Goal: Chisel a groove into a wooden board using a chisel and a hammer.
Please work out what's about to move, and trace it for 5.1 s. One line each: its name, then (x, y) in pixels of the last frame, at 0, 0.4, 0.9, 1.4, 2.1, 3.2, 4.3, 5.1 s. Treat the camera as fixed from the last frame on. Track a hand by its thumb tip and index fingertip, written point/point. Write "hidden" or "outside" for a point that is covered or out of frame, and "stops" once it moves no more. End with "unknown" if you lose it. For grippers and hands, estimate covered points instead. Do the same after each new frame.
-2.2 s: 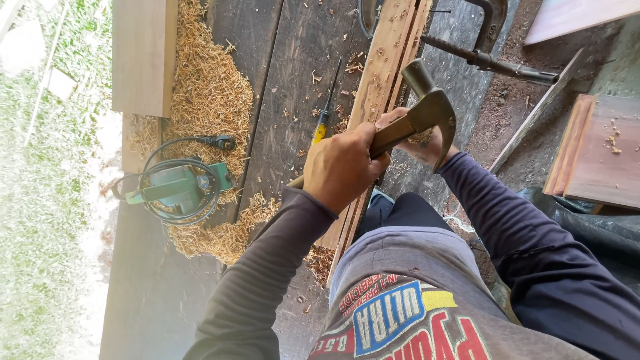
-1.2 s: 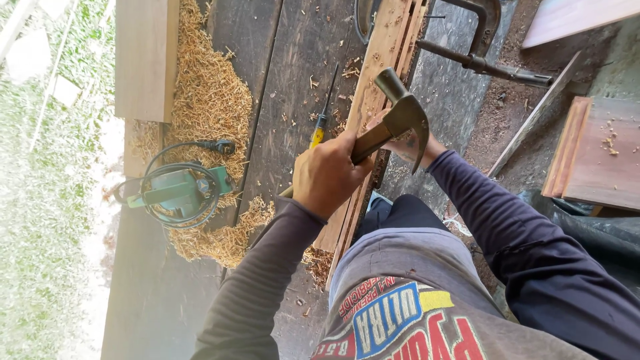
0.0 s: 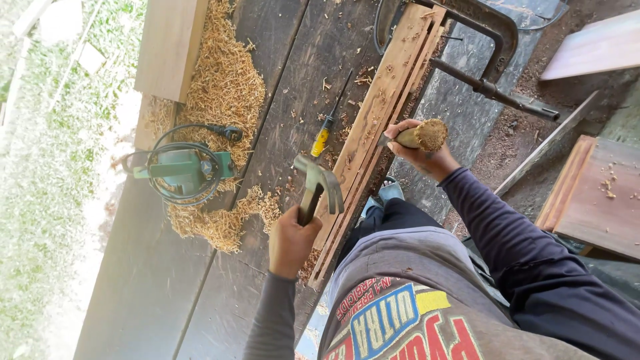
claw hammer: (311, 198) (322, 215) (339, 178) (368, 158) (369, 157) (366, 162) (364, 160) (361, 159)
wooden-handled chisel: (412, 138) (404, 138) (393, 140) (388, 155) (391, 153) (388, 159) (387, 157) (413, 154)
left hand: (317, 218)/(309, 225) (330, 232)/(323, 238) (340, 198)/(331, 197) (358, 177)/(348, 169) (360, 173)/(349, 168) (356, 180)/(344, 172) (356, 176)/(348, 167) (352, 177)/(342, 172)
right hand: (391, 147)/(393, 138) (384, 147)/(387, 140) (376, 154)/(393, 131) (371, 162)/(378, 145) (376, 160)/(384, 142) (369, 166)/(377, 150) (372, 164)/(379, 150) (384, 167)/(390, 153)

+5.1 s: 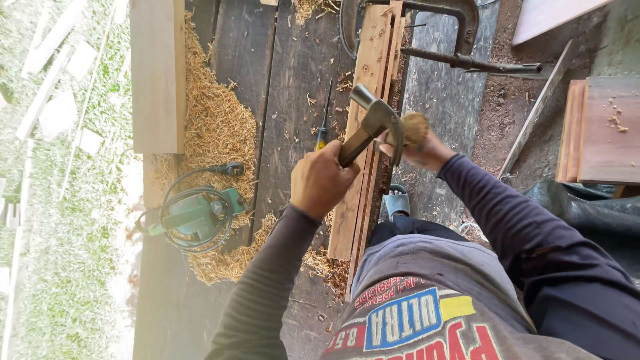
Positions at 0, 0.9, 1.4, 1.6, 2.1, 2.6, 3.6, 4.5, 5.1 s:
claw hammer: (358, 142) (364, 137) (368, 134) (365, 139) (309, 218) (309, 245) (310, 246) (311, 248) (325, 189)
wooden-handled chisel: (408, 130) (391, 135) (390, 133) (395, 132) (433, 153) (416, 117) (414, 114) (411, 112) (403, 109)
left hand: (354, 161)/(343, 160) (361, 156)/(347, 154) (360, 151)/(350, 147) (358, 158)/(348, 159) (318, 232)/(314, 239) (318, 259)/(315, 267) (318, 260)/(314, 268) (319, 261)/(314, 268) (329, 206)/(321, 210)
right hand: (383, 150)/(385, 135) (375, 146)/(376, 129) (374, 145)/(377, 130) (379, 146)/(381, 134) (410, 161)/(411, 151) (396, 129)/(396, 118) (395, 127)/(395, 116) (393, 125)/(392, 115) (384, 125)/(387, 117)

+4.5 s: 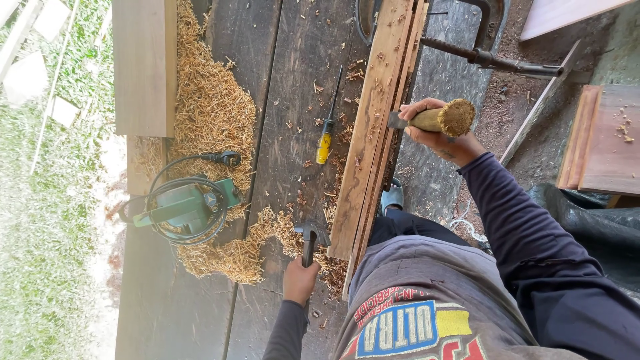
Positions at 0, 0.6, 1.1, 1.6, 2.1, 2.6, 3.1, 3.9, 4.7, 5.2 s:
claw hammer: (308, 249) (329, 194) (392, 134) (388, 128) (386, 125) (324, 177) (332, 175) (393, 138) (392, 142) (386, 139)
wooden-handled chisel: (430, 120) (422, 116) (403, 130) (396, 123) (395, 122) (428, 122) (421, 130) (399, 137) (412, 138) (420, 132)
left hand: (316, 263)/(311, 270) (333, 213)/(324, 216) (384, 154)/(372, 150) (383, 146)/(373, 144) (380, 144)/(370, 139) (333, 193)/(325, 200) (337, 193)/(327, 198) (388, 156)/(369, 153) stops
right hand: (409, 133)/(409, 121) (399, 131)/(403, 123) (389, 138)/(395, 124) (384, 138)/(389, 124) (384, 136)/(386, 124) (410, 134)/(412, 126) (398, 140)/(404, 133) (388, 144)/(372, 135) (386, 140)/(388, 144) (386, 139)/(390, 132)

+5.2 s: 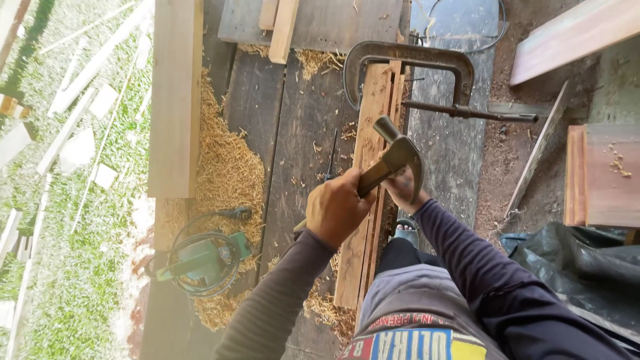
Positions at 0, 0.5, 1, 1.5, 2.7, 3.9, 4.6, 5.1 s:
claw hammer: (373, 176) (366, 174) (341, 194) (344, 196) (347, 191) (354, 182) stops
left hand: (374, 193)/(361, 186) (365, 193)/(356, 190) (343, 214)/(336, 214) (348, 216)/(340, 215) (350, 210)/(341, 209) (354, 198)/(343, 199) stops
right hand: (380, 177)/(383, 170) (390, 170)/(396, 167) (391, 177)/(393, 171) (392, 175)/(395, 169) (374, 171)/(377, 171) (388, 170)/(390, 168) (389, 170)/(390, 165) (392, 175)/(399, 167)

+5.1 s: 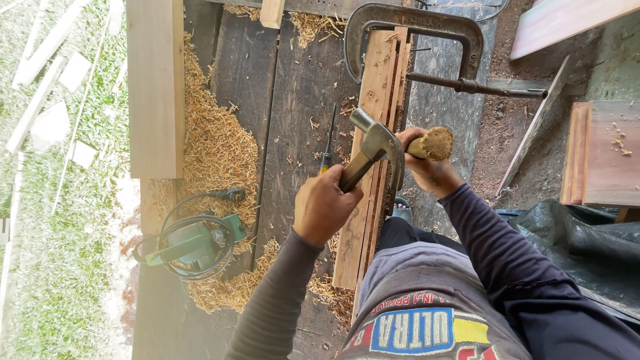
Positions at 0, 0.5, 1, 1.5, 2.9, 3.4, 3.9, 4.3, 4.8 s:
wooden-handled chisel: (421, 147) (435, 145) (432, 147) (429, 147) stops
right hand: (396, 157)/(403, 149) (411, 158)/(418, 150) (408, 159)/(414, 151) (407, 159)/(413, 151) stops

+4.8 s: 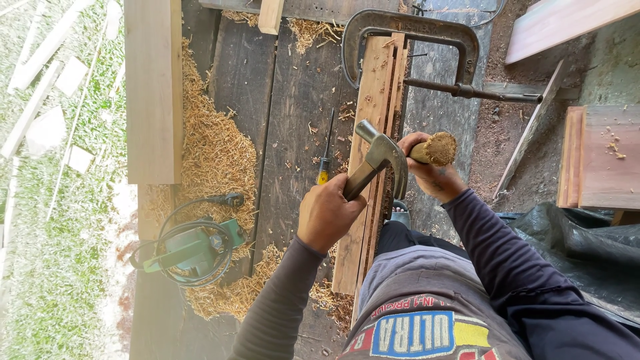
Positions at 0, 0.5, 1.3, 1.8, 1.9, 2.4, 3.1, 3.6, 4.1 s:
claw hammer: (361, 177) (361, 178) (362, 177) (373, 170) (375, 169) (372, 166) (372, 163) (371, 160) (362, 162)
wooden-handled chisel: (423, 152) (422, 152) (421, 151) (415, 141) (415, 143) (402, 157) (402, 153) (399, 153) (421, 143)
left hand: (362, 195)/(349, 197) (361, 196)/(348, 198) (363, 196)/(350, 197) (371, 187)/(358, 186) (375, 184)/(360, 183) (370, 182)/(358, 178) (371, 180)/(358, 177) (367, 178)/(354, 176) (363, 180)/(351, 180)
right hand: (401, 163)/(406, 154) (400, 163)/(405, 154) (394, 159)/(400, 153) (383, 158)/(386, 155) (382, 158)/(384, 148) (376, 157)/(379, 153) (375, 159)/(379, 162) (373, 159)/(378, 162) (397, 151)/(402, 147)

